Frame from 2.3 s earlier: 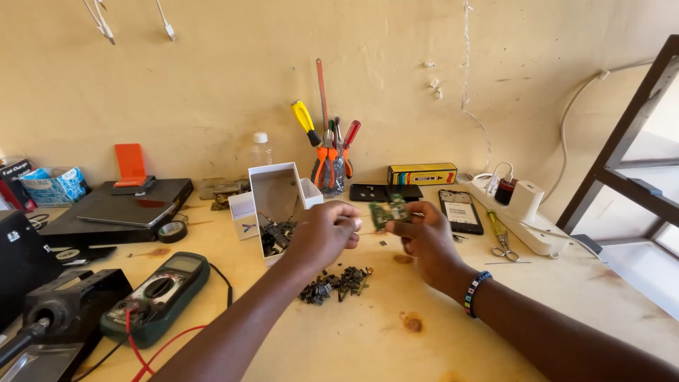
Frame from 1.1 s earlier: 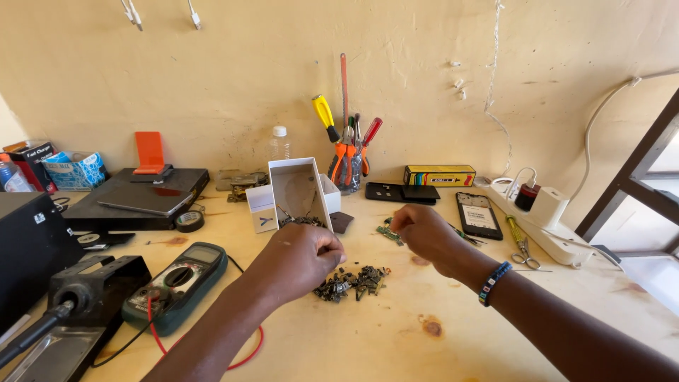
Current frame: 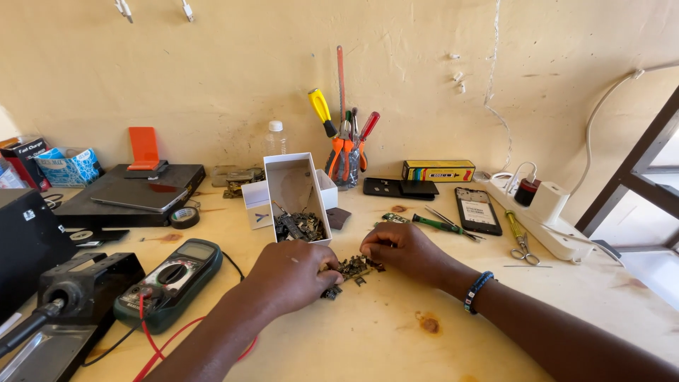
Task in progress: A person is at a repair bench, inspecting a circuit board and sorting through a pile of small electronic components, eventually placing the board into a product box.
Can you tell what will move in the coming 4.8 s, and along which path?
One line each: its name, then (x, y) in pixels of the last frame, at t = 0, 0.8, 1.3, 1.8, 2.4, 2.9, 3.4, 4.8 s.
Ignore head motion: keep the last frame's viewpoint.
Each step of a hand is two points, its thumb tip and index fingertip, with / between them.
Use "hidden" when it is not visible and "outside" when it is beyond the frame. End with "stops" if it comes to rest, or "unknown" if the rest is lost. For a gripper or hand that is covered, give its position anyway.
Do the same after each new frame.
pile of small electronic components: (350, 273) (333, 280) stops
small metal connector: hidden (369, 241) (356, 244) (350, 247) (312, 220) (316, 221) (318, 223) (346, 238)
left hand: (339, 275)/(334, 272) (322, 260)/(331, 260) (341, 259)/(351, 226) (343, 251)/(354, 238) (304, 224)/(310, 207) (310, 229)/(316, 212) (310, 228)/(317, 211) (343, 237)/(343, 236)
right hand: (363, 248)/(366, 258) (373, 243)/(371, 241) (360, 244)/(361, 245) (362, 248)/(358, 242) (361, 254)/(355, 246) (360, 253)/(354, 244) (359, 255)/(354, 246) (353, 248)/(349, 235)

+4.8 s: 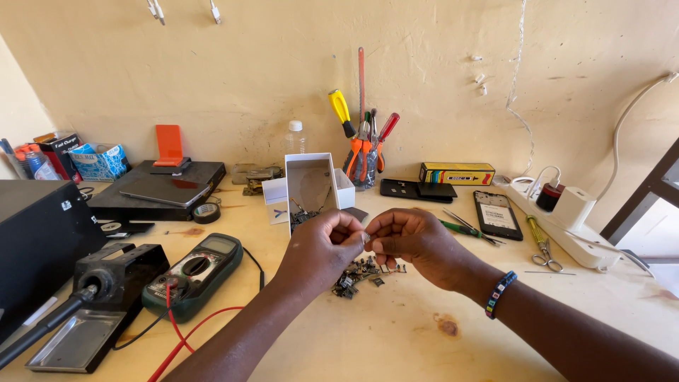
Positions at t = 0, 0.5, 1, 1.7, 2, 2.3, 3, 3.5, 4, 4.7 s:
left hand: (363, 236)/(362, 234) (303, 211)/(311, 201) (329, 223)/(340, 215) (302, 214)/(314, 206) (298, 212)/(309, 205) (302, 215)/(314, 208) (313, 220)/(328, 215) (291, 204)/(295, 190) (305, 219)/(314, 213) (306, 221)/(318, 216)
right hand: (372, 247)/(367, 234) (393, 254)/(384, 250) (393, 260)/(385, 257) (381, 242)/(378, 245) (340, 197)/(335, 199) (377, 271)/(359, 255) (382, 250)/(373, 253) (357, 208)/(349, 210) (387, 273)/(381, 269) (380, 260)/(378, 265)

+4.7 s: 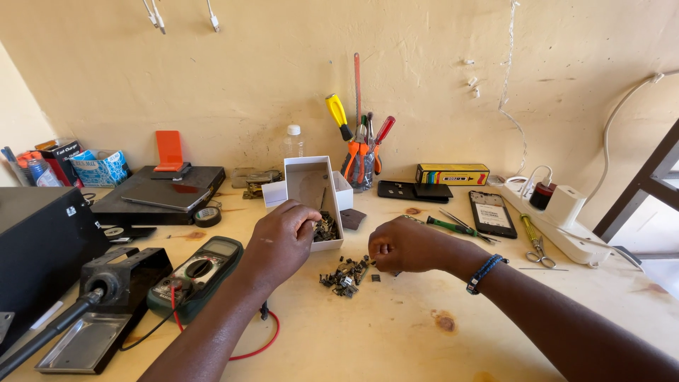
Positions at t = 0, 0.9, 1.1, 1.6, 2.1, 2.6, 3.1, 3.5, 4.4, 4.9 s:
left hand: (307, 223)/(318, 218) (317, 224)/(327, 218) (332, 247)/(340, 250) (333, 264)/(323, 284) (346, 261)/(343, 270) (337, 239)/(343, 233) (334, 226)/(348, 235) (345, 263)/(346, 265) (332, 273)/(336, 272) (338, 278)/(343, 276)
right hand: (380, 260)/(378, 265) (406, 267)/(394, 265) (402, 273)/(397, 271) (396, 259)/(385, 258) (392, 247)/(382, 246) (365, 267)/(361, 263) (375, 241)/(367, 228) (367, 267)/(359, 262) (368, 258)/(360, 253) (358, 283)/(353, 280)

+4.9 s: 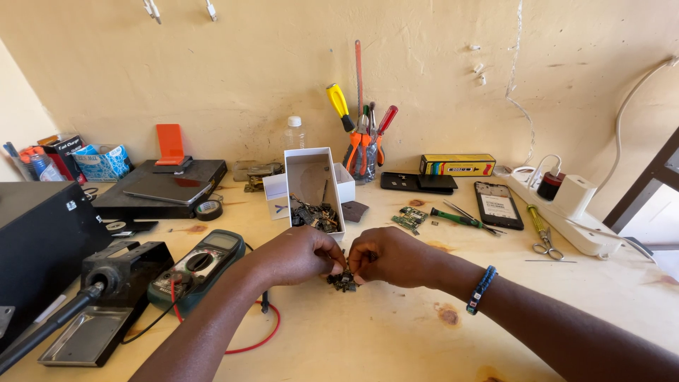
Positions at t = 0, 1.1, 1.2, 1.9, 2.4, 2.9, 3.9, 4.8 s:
pile of small electronic components: (343, 279) (342, 276) (342, 276) (348, 276) (343, 279) (341, 279) (354, 269) (345, 276)
left hand: (339, 271)/(344, 269) (326, 230)/(340, 227) (324, 224)/(337, 230) (332, 270)/(332, 266) (327, 280)/(326, 277) (333, 274)/(323, 278) (308, 209)/(312, 194) (314, 220)/(325, 221)
right hand: (359, 276)/(354, 274) (359, 264)/(352, 258) (355, 270)/(348, 266) (357, 248)/(351, 246) (350, 287)/(345, 280) (367, 281)/(350, 276) (325, 196)/(319, 202) (348, 261)/(340, 265)

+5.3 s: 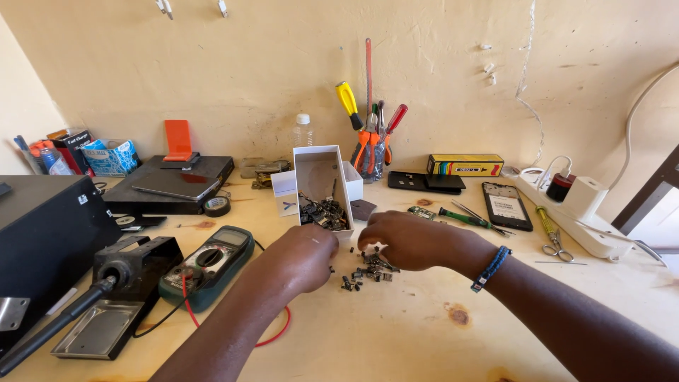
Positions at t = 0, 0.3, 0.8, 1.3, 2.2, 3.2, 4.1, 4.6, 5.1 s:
pile of small electronic components: (368, 272) (365, 273) (363, 278) (350, 278) (362, 283) (367, 276) (357, 275) (362, 287) (369, 304)
left hand: (317, 262)/(324, 264) (329, 277)/(338, 264) (351, 301)/(351, 259) (335, 261)/(344, 259) (300, 196)/(305, 198) (341, 280)/(339, 263) (328, 260)/(341, 263) (325, 254)/(342, 258) (298, 204)/(310, 196)
right hand: (380, 249)/(360, 247) (392, 266)/(369, 250) (370, 288)/(363, 267) (352, 294)/(348, 275) (330, 185)/(326, 182) (373, 256)/(346, 259) (356, 290)/(345, 270) (373, 289)/(367, 285) (339, 202)/(333, 199)

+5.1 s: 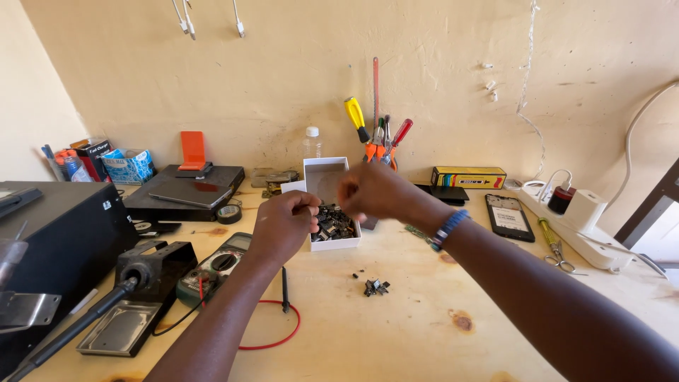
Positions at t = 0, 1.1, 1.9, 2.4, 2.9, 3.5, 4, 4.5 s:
left hand: (308, 212)/(319, 204) (307, 213)/(317, 205) (327, 203)/(331, 213) (341, 220)/(338, 235) (350, 241)/(347, 250) (377, 299)/(378, 298) (381, 297)/(372, 296) (323, 209)/(332, 199)
right hand: (347, 210)/(341, 207) (376, 292)/(362, 293) (367, 268)/(357, 269) (370, 278)/(359, 280) (376, 243)/(372, 250) (394, 288)/(389, 290) (397, 280)/(396, 277) (385, 261)/(382, 259)

